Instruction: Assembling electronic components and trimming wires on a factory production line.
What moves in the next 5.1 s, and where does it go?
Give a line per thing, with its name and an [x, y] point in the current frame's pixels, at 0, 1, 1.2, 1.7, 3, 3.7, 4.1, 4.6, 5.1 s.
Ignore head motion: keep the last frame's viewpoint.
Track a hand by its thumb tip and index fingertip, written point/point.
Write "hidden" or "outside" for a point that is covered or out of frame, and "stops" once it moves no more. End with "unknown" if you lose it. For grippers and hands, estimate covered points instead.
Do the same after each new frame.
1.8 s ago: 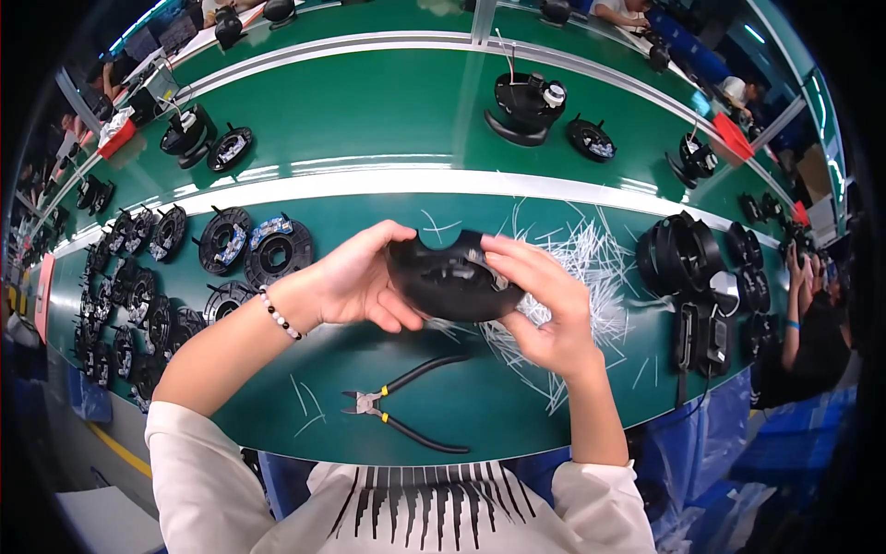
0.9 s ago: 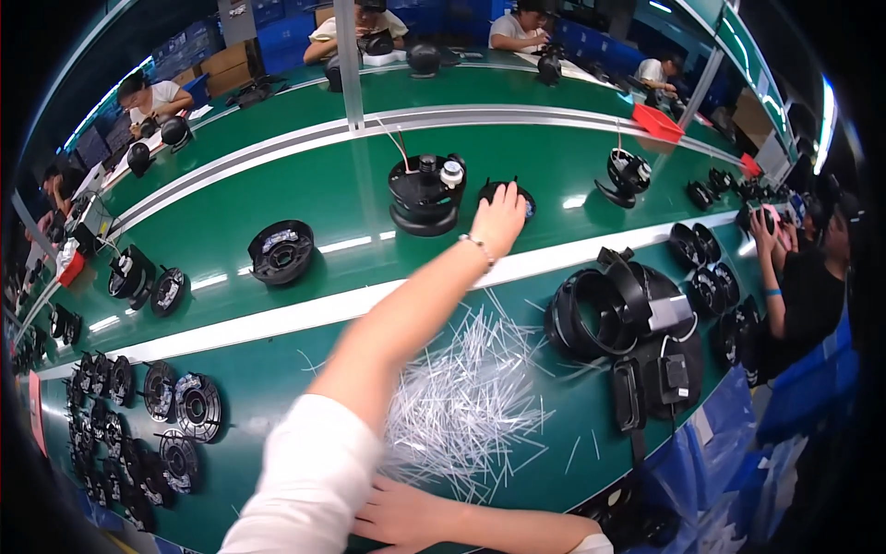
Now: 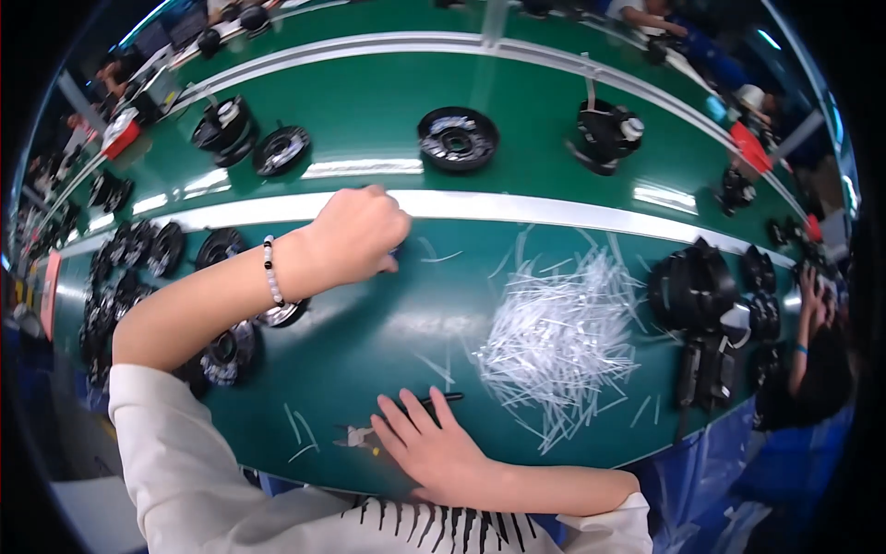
black disc with blue circuit board: [388, 253] [353, 230] stops
black motor assembly with wires: [606, 134] [637, 228] [640, 244] [643, 223] [729, 199] stops
black motor assembly with wires: [224, 130] [224, 130] [224, 130] [224, 130] [291, 105] [197, 252] [211, 291] [314, 101] [411, 114]
black disc with blue circuit board: [281, 150] [281, 150] [281, 150] [281, 150] [281, 150] [281, 150] [281, 150] [281, 150] [522, 163]
black and yellow cutting pliers: [377, 438] [731, 250] [711, 248] [757, 294] [589, 340] [458, 152] [494, 178] [392, 412] [406, 433]
left hand: [387, 262]/[382, 233] [594, 231]/[610, 224] [589, 249]/[609, 237] [594, 223]/[603, 197] [311, 105]/[333, 115] [333, 210]/[356, 182] [351, 210]/[371, 183] [322, 104]/[332, 104] [517, 159]/[504, 152]
right hand: [420, 485]/[384, 422] [738, 294]/[755, 246] [730, 272]/[736, 229] [745, 320]/[772, 284] [595, 340]/[618, 317] [501, 202]/[479, 127] [533, 227]/[517, 154] [430, 421]/[398, 389] [439, 440]/[404, 414]

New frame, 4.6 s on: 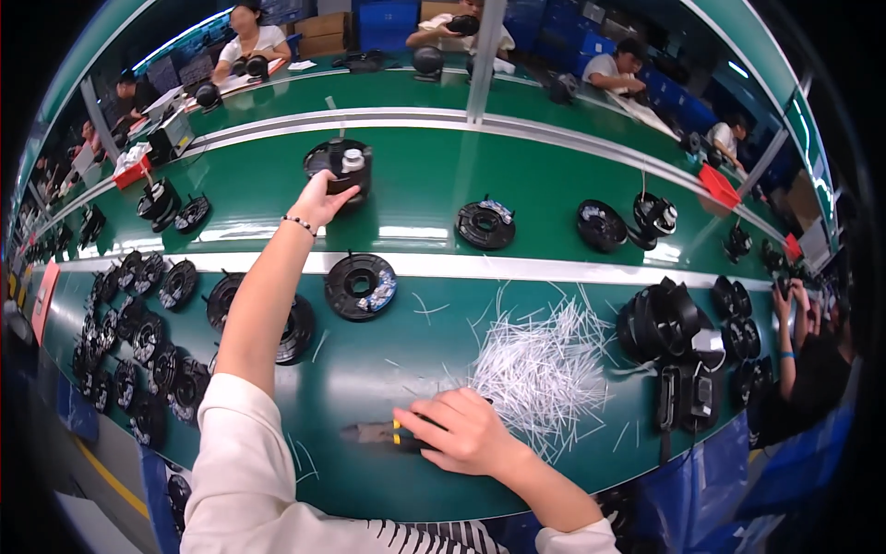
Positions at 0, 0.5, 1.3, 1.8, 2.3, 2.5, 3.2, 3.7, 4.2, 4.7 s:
black motor assembly with wires: [339, 169] [416, 189] stops
black disc with blue circuit board: [486, 223] [498, 225] [229, 367] [301, 352] [304, 360] [305, 357] [273, 350] [270, 354] [286, 369] [270, 367]
black plastic ring: hidden hidden hidden [652, 318] [708, 276] [533, 306] [379, 406] [352, 425] [357, 370] [348, 363]
black and yellow cutting pliers: [396, 434] [408, 453] [373, 484] stops
left hand: [333, 173]/[340, 174] [498, 226]/[487, 220] [297, 338]/[309, 318] [263, 383]/[283, 338] [262, 352]/[293, 341] [274, 350]/[302, 344] [285, 359]/[297, 330] [300, 372]/[294, 330] [331, 418]/[304, 339] [292, 368]/[294, 326]
right hand: [430, 444]/[403, 408] [438, 462]/[407, 434] [396, 500]/[369, 468] [648, 332]/[661, 318] [683, 298]/[691, 295] [560, 375]/[553, 371] [367, 479]/[367, 444] [366, 472]/[355, 382] [335, 405]/[394, 331] [325, 407]/[389, 311]

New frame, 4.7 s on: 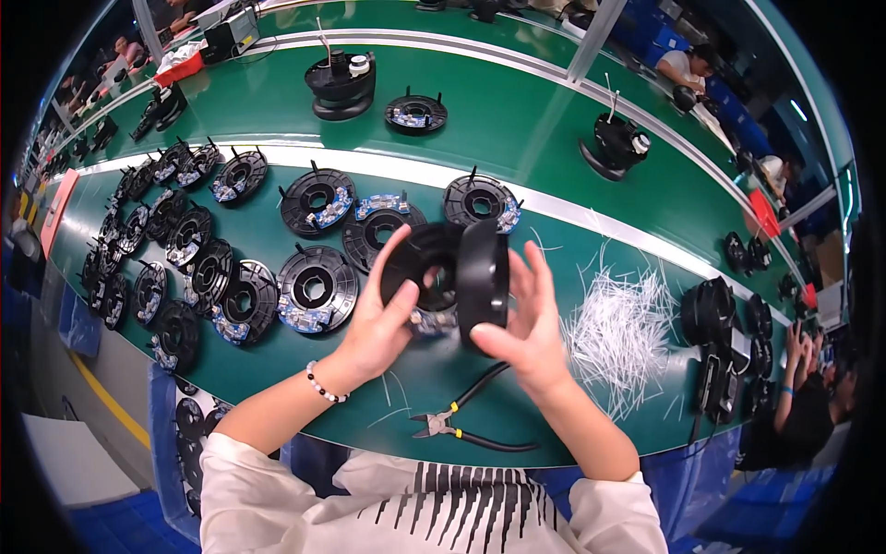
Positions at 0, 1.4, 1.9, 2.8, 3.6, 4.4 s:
black disc with blue circuit board: [425, 277] [428, 313] [415, 310] [351, 157] [394, 111] [394, 111]
black plastic ring: [482, 287] [428, 318] [416, 312] [357, 153] [397, 105] [397, 105]
black plastic ring: hidden hidden hidden [734, 312] [618, 286] [542, 350]
black disc with blue circuit board: [415, 114] [415, 114] [415, 114] [415, 114] [415, 114] [559, 172]
left hand: [418, 284]/[415, 236] [380, 264]/[441, 267] [349, 250]/[440, 252] [301, 138]/[316, 138] [549, 125]/[562, 115] [526, 148]/[529, 138]
right hand: [468, 334]/[533, 240] [419, 386]/[479, 248] [402, 379]/[464, 237] [647, 307]/[678, 274] [594, 367]/[603, 362] [485, 410]/[508, 396]

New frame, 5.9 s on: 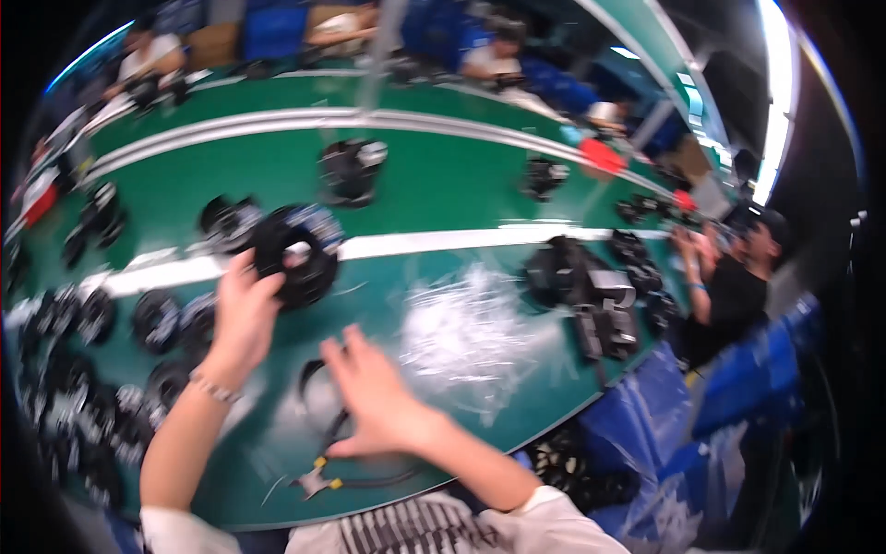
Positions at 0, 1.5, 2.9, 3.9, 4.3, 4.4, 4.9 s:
black plastic ring: [336, 397] [336, 333] [353, 339] [257, 214] stops
black disc with blue circuit board: [296, 255] [335, 331] [350, 339] [257, 218] stops
black and yellow cutting pliers: [336, 471] [336, 471] [336, 471] [336, 487] [501, 187] [512, 185] [495, 181]
left hand: [273, 276]/[263, 240] [298, 292]/[343, 289] [325, 298]/[357, 301] [279, 138]/[274, 117] [449, 152]/[458, 150] [463, 166]/[469, 163] [481, 162]/[474, 158]
right hand: [337, 446]/[333, 344] [336, 396]/[373, 265] [342, 400]/[384, 267] [391, 470]/[343, 442] [506, 242]/[515, 208] [502, 229]/[521, 205] [489, 216]/[513, 193]

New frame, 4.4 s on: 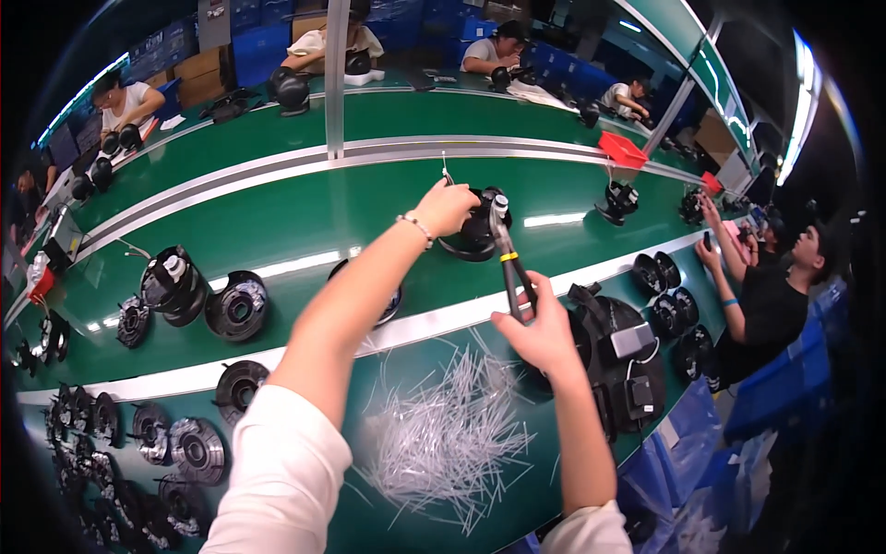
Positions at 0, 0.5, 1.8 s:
black and yellow cutting pliers: [509, 259] [501, 235] [340, 186]
left hand: [463, 217]/[471, 211] [486, 208]/[478, 202] [246, 263]/[250, 256]
right hand: [495, 320]/[525, 279] [495, 281]/[525, 247] [379, 222]/[371, 174]

